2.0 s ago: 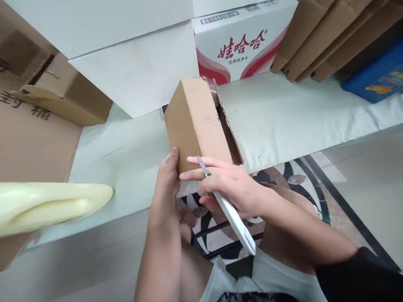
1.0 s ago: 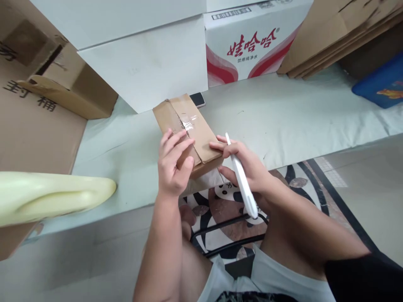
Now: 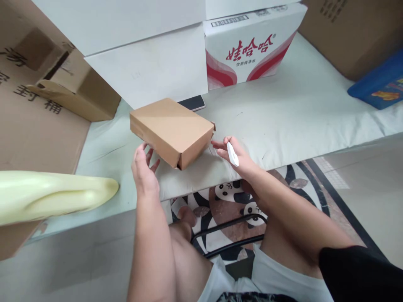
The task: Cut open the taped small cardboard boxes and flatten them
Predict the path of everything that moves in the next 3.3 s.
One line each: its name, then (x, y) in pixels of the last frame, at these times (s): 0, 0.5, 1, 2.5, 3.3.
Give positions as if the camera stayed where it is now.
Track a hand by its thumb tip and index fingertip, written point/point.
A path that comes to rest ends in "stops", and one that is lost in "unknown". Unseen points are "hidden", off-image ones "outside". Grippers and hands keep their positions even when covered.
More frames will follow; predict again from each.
white utility knife: (232, 154) (235, 149) (234, 153) (260, 141) (259, 134)
small brown cardboard box with clear tape: (173, 131) (177, 135) (184, 142) (191, 154) (190, 156)
left hand: (138, 150)/(144, 141) (155, 159)/(161, 143) (195, 169)/(181, 153) unknown
right hand: (213, 151)/(225, 146) (219, 142)/(230, 135) (218, 144)/(231, 138) (240, 130)/(253, 130) (244, 129)/(256, 128)

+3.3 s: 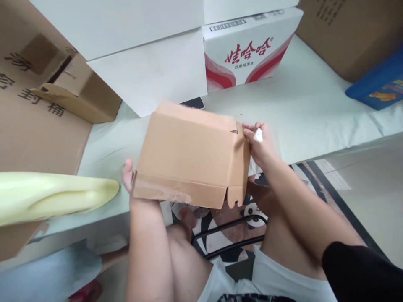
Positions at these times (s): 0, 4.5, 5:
white utility knife: (258, 135) outside (370, 54)
small brown cardboard box with clear tape: (190, 157) outside (287, 45)
left hand: (125, 157)/(146, 151) (171, 158)/(173, 158) (183, 157)/(183, 156)
right hand: (243, 130)/(255, 129) (371, 128)/(382, 146) (351, 57)/(345, 50)

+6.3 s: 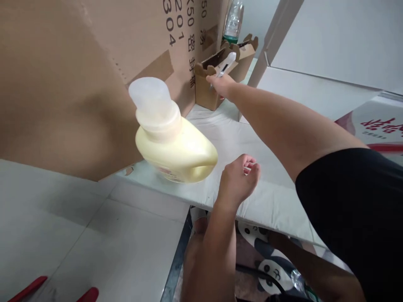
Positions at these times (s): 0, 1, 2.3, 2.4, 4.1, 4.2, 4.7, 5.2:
white utility knife: (225, 65) outside outside outside outside outside outside outside
small brown cardboard box with long torn patch: (214, 80) (324, 186) (329, 162) (332, 171) (362, 194) stops
left hand: (257, 165)/(256, 165) (292, 160)/(283, 163) (271, 158)/(266, 154) (281, 163)/(279, 174) outside outside (397, 249)/outside (397, 249)/outside
right hand: (206, 78)/(207, 85) outside/(375, 227) outside outside outside outside outside outside

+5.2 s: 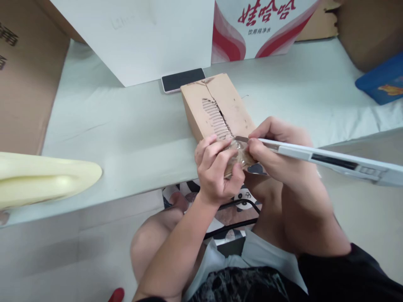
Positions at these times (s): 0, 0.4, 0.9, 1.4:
white utility knife: (321, 158) (327, 149) (327, 130) (321, 132)
right hand: (248, 144)/(251, 147) (249, 140)/(253, 143) (251, 138)/(257, 140) (247, 140)/(250, 142)

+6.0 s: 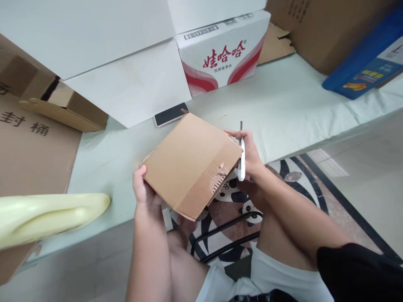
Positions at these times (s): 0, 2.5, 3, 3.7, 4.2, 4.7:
white utility knife: (242, 157) (301, 168) outside (297, 91) (128, 135) (48, 99)
small brown cardboard box with long torn patch: (192, 165) (221, 194) (341, 93) (270, 51) stops
small brown cardboard box with taped seam: (68, 107) (68, 107) (68, 107) (68, 107) (68, 107) (74, 115)
right hand: (220, 157)/(232, 141) (260, 176)/(264, 171) (352, 114)/(366, 133) (268, 104)/(272, 107) (110, 151)/(129, 152) (34, 116)/(57, 121)

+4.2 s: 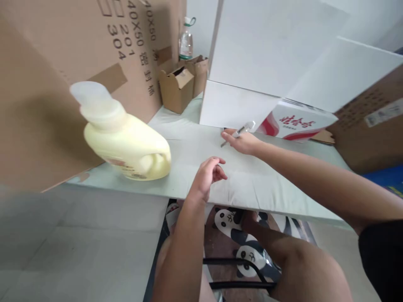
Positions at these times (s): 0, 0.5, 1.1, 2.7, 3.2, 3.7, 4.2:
white utility knife: (240, 132) (186, 79) (293, 159) (325, 197) (323, 199) (330, 197) (340, 203)
small brown cardboard box with taped seam: (177, 88) (175, 93) (217, 150) (247, 168) (247, 170) (249, 159) (272, 183)
left hand: (220, 158)/(224, 163) (204, 156)/(208, 162) (199, 161)/(207, 163) unknown
right hand: (218, 134)/(224, 141) (170, 82)/(173, 91) (297, 146)/(262, 161) (322, 193)/(287, 182) (321, 192)/(291, 186) (331, 187)/(304, 167) (331, 202)/(288, 182)

